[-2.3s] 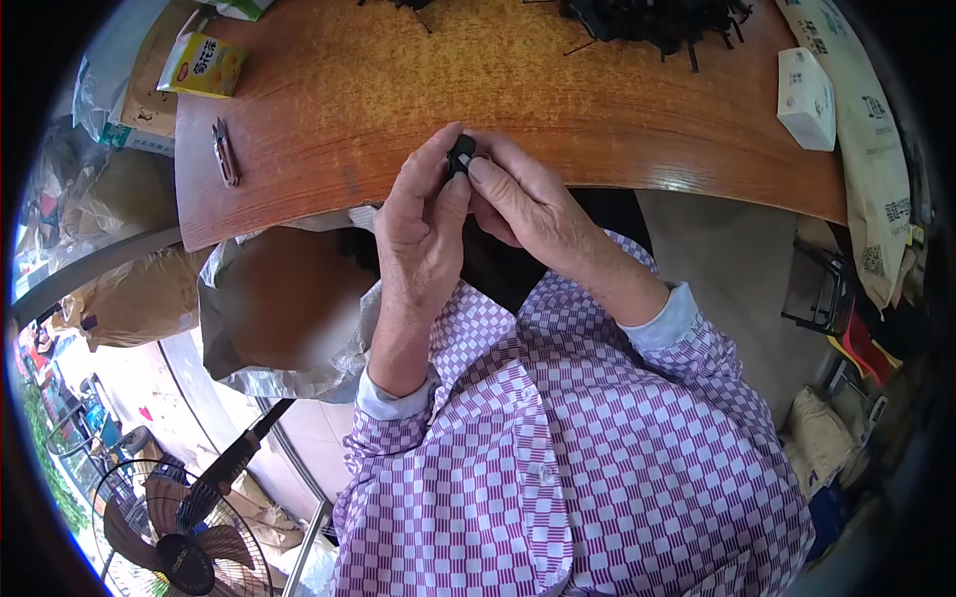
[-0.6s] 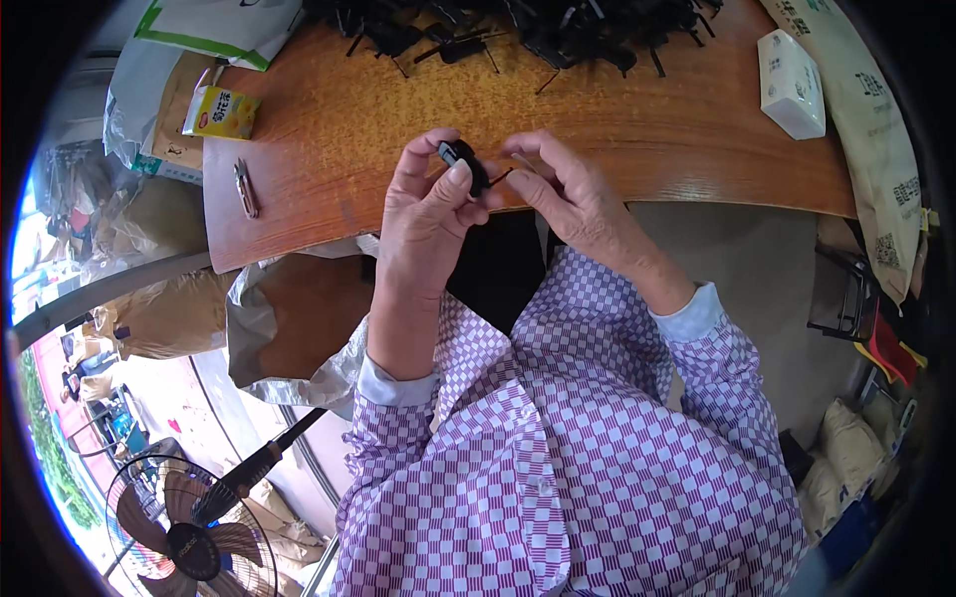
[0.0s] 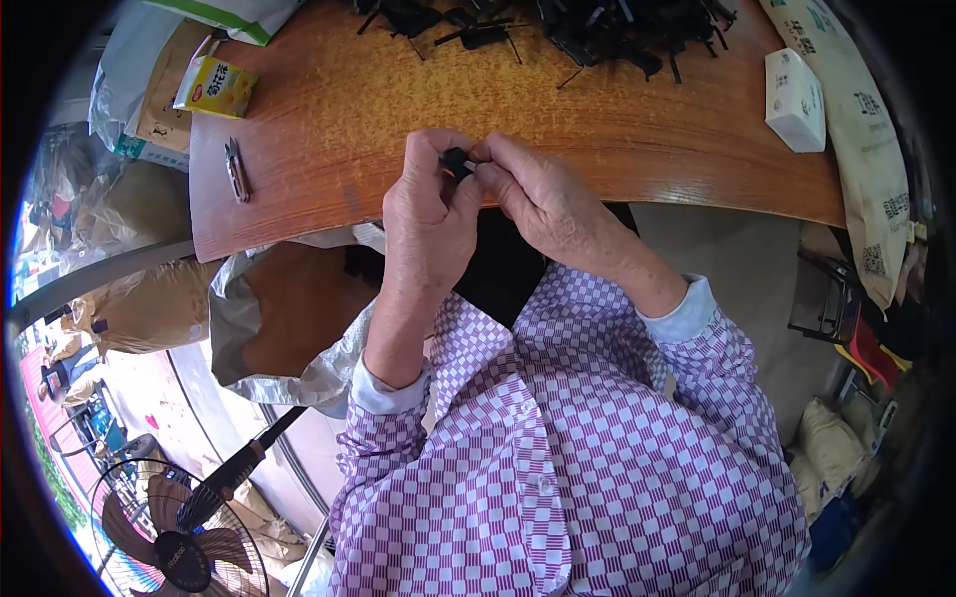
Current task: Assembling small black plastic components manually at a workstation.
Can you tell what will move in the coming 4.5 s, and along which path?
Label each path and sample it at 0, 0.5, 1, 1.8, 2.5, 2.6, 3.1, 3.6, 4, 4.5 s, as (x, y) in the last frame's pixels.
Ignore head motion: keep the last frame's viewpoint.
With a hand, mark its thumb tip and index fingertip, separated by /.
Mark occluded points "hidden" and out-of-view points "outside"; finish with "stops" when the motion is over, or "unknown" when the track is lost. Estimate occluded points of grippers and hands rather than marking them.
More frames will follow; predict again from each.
small metal trimming blade: (472, 166) (458, 163) (562, 148) (549, 160) (465, 170) (459, 170) (414, 181) (499, 20) (492, 87) (480, 221)
small black plastic part: (456, 163) (437, 170) (474, 162) (519, 201) (458, 166) (454, 167) (413, 176) hidden hidden hidden
small black plastic part: hidden hidden hidden hidden hidden hidden hidden (482, 17) (406, 122) (443, 205)
left hand: (476, 177)/(459, 148) (450, 176)/(432, 154) (463, 154)/(467, 118) (521, 212)/(523, 180) (457, 188)/(450, 144) (452, 189)/(446, 145) (416, 195)/(408, 155) (313, 287)/(292, 263) (411, 172)/(383, 122) (435, 224)/(422, 185)
right hand: (482, 176)/(476, 169) (466, 169)/(448, 162) (544, 164)/(523, 160) (527, 196)/(504, 173) (477, 170)/(448, 165) (470, 170)/(445, 165) (418, 173)/(403, 170) (509, 24)/(500, 11) (452, 139)/(443, 120) (475, 235)/(458, 208)

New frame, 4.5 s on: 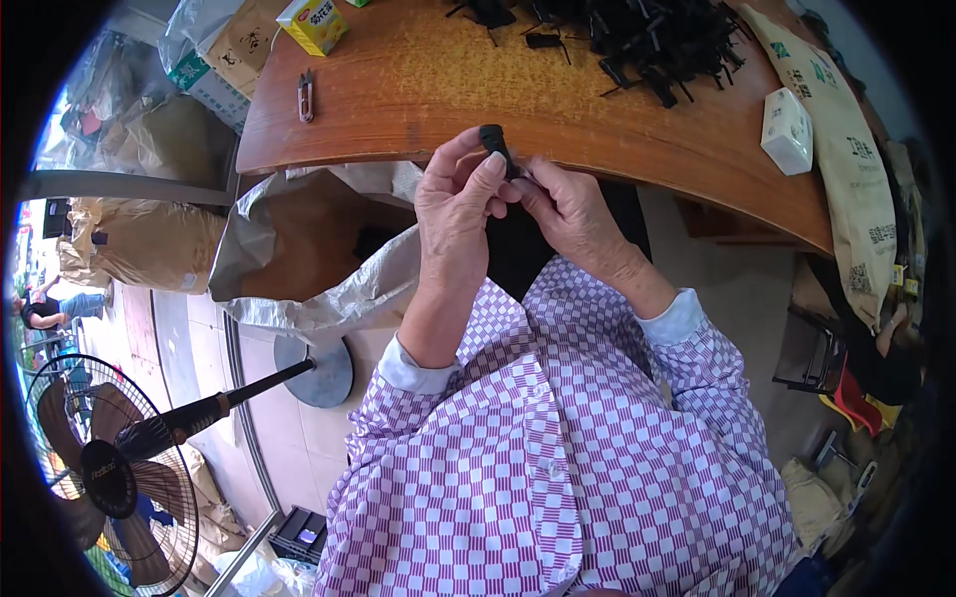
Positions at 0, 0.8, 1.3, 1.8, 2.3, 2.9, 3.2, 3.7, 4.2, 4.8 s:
small metal trimming blade: (524, 173) (498, 181) (493, 191) (513, 192) (535, 193) (487, 216) (480, 215) hidden hidden (526, 110)
small black plastic part: (497, 151) (494, 172) (487, 194) (456, 185) (509, 220) (468, 208) (467, 213) (443, 212) (472, 250) hidden
small black plastic part: (544, 40) (544, 40) (544, 40) (544, 40) (544, 40) (544, 40) (544, 40) (544, 40) (541, 37) (516, 127)
left hand: (491, 160)/(483, 133) (496, 197)/(487, 157) (484, 204)/(487, 171) (444, 194)/(439, 152) (503, 225)/(506, 184) (485, 225)/(472, 185) (481, 230)/(472, 200) (455, 207)/(445, 199) (464, 218)/(474, 220) (531, 168)/(500, 106)
right hand: (518, 184)/(508, 159) (506, 187)/(487, 160) (500, 192)/(474, 176) (513, 197)/(499, 192) (526, 204)/(519, 208) (495, 212)/(494, 228) (486, 222)/(485, 229) (478, 169)/(483, 163) (541, 43)/(553, 30) (510, 118)/(513, 130)

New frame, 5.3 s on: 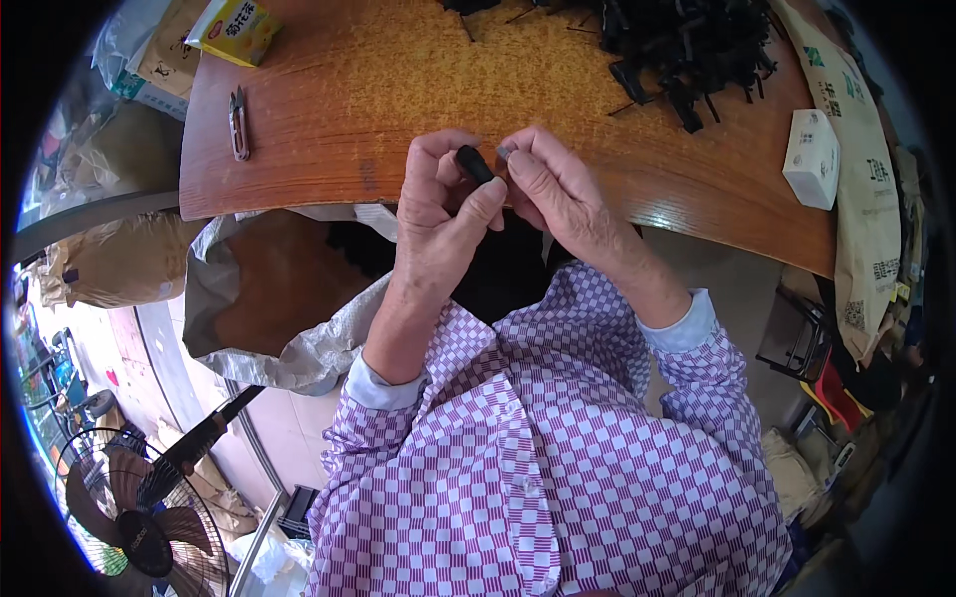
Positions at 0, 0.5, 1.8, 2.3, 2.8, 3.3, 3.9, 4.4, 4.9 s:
small metal trimming blade: (503, 152) (506, 183) (528, 154) (463, 174) (456, 194) hidden hidden hidden hidden
small black plastic part: (475, 166) (508, 181) (491, 194) (449, 175) (450, 188) (362, 242) hidden hidden hidden
open white sack with brown lining: (290, 296) (290, 296) (290, 296) (290, 296) (290, 296) (290, 296) (295, 278) (308, 303) (311, 305)
left hand: (501, 185)/(474, 144) (506, 202)/(495, 163) (483, 202)/(490, 152) (453, 195)/(443, 147) (453, 213)/(447, 163) (370, 238)/(362, 202) (406, 266)/(386, 248) (423, 309)/(412, 313) (417, 310)/(405, 308)
right hand: (518, 149)/(498, 162) (518, 192)/(513, 195) (500, 186)/(481, 170) (478, 170)/(447, 158) (465, 196)/(442, 178) (538, 168)/(530, 137) (606, 109)/(614, 107) stops

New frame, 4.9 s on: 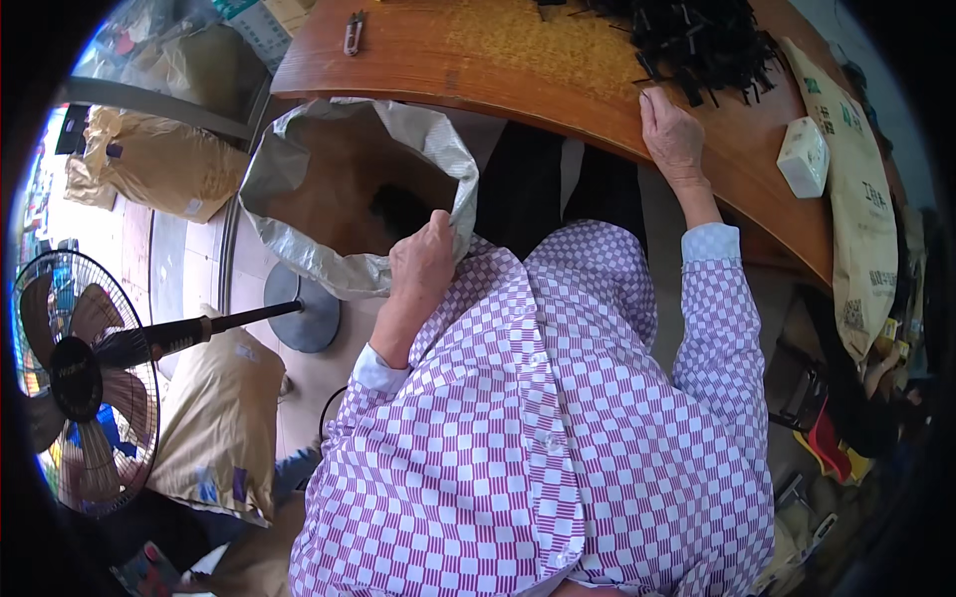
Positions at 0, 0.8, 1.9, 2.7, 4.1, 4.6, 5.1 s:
small black plastic part: hidden hidden hidden (644, 77) (700, 89) (696, 87) (706, 90)
left hand: (453, 234)/(443, 230) (460, 228)/(450, 194) (461, 228)/(456, 195) (457, 214)/(455, 184) (547, 194)/(553, 191) (544, 187)/(550, 184) (595, 163)/(600, 157)
right hand: (642, 99)/(648, 98) (641, 96)/(646, 96) (640, 97)/(646, 97) (650, 90)/(657, 82) (700, 108)/(695, 108) stops

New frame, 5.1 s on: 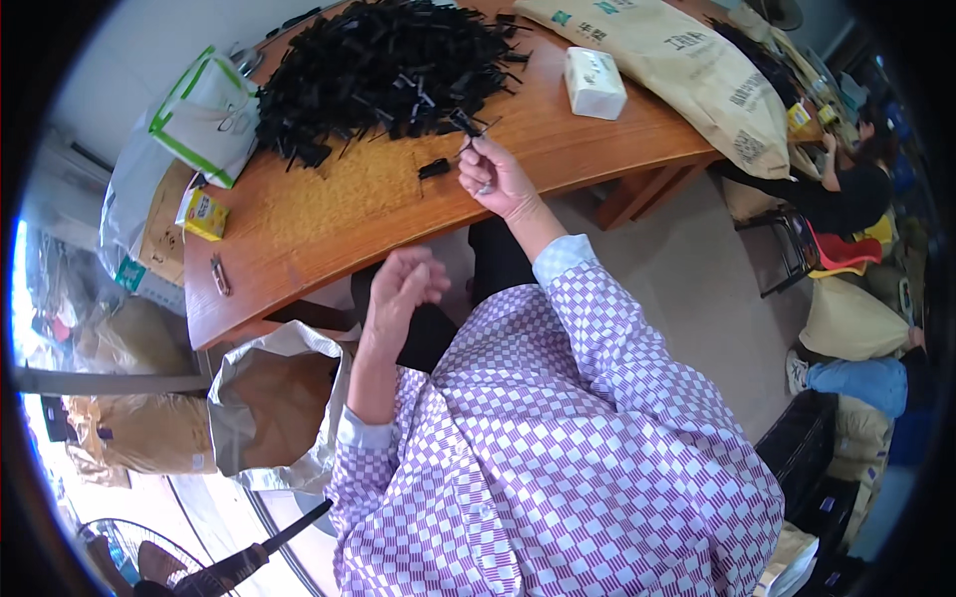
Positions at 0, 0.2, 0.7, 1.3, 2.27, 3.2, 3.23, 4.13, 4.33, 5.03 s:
small metal trimming blade: hidden hidden hidden hidden hidden (415, 283) (415, 283) (420, 275) (420, 281) (411, 317)
small black plastic part: (466, 125) (468, 126) (457, 130) (413, 224) (404, 267) (411, 286) (411, 286) (400, 307) (411, 312) (400, 317)
left hand: (423, 266)/(429, 255) (407, 199)/(412, 189) (423, 168)/(419, 154) (428, 243)/(411, 222) (413, 279)/(396, 256) (417, 298)/(405, 269) (417, 298)/(406, 270) (389, 313)/(388, 281) (409, 317)/(403, 283) (417, 323)/(404, 305)
right hand: (479, 141)/(471, 145) (480, 139)/(470, 143) (469, 145)/(465, 150) (430, 242)/(438, 239) (439, 273)/(427, 265) (418, 285)/(403, 276) (419, 285)/(404, 276) (414, 291)/(407, 292) (416, 299)/(413, 305) (417, 317)/(420, 322)

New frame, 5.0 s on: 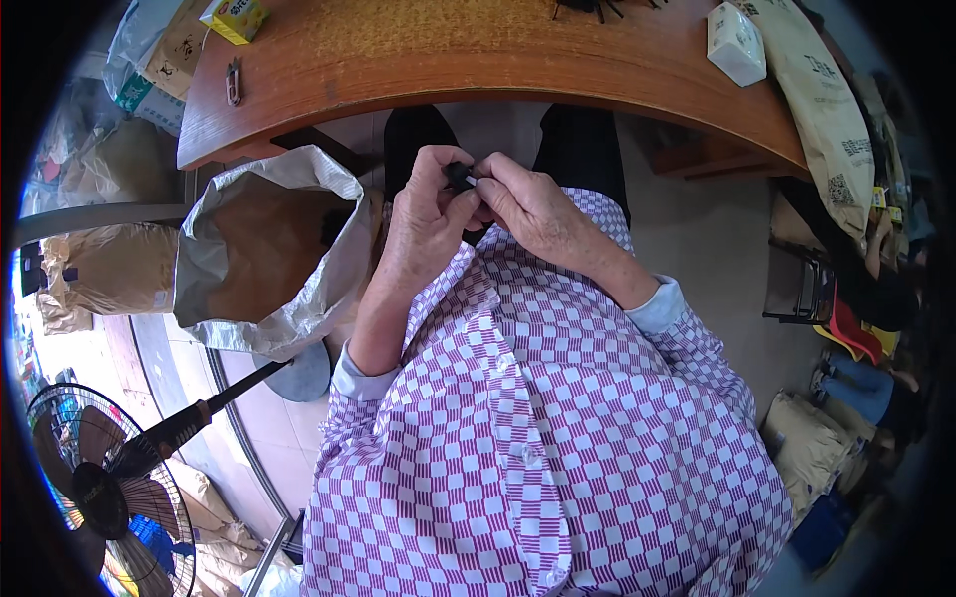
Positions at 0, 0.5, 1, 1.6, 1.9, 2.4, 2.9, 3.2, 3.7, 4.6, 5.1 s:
small metal trimming blade: (472, 181) (428, 175) hidden hidden hidden hidden hidden (483, 208) (471, 209) (515, 168) (507, 177)
small black plastic part: (457, 176) (412, 179) (275, 222) hidden hidden hidden hidden hidden hidden hidden hidden
small black plastic part: (580, 4) (580, 4) (580, 4) (552, 28) (494, 72) (456, 210) (470, 236) (452, 207) (453, 209) (444, 198) (484, 217)
left hand: (474, 190)/(467, 164) (420, 188)/(408, 167) (278, 229)/(272, 214) (330, 189)/(327, 170) (417, 151)/(424, 123) (448, 199)/(480, 157) (457, 217)/(478, 179) (480, 213)/(465, 178) (475, 221)/(458, 192) (440, 194)/(449, 155) (481, 214)/(494, 176)
right hand: (482, 184)/(479, 190) (437, 180)/(438, 180) (585, 16)/outside (559, 33)/(558, 14) (524, 80)/(506, 53) (498, 198)/(462, 185) (502, 229)/(475, 204) (496, 214)/(487, 195) (481, 214)/(474, 212) (492, 183)/(484, 181) (493, 198)/(479, 203)

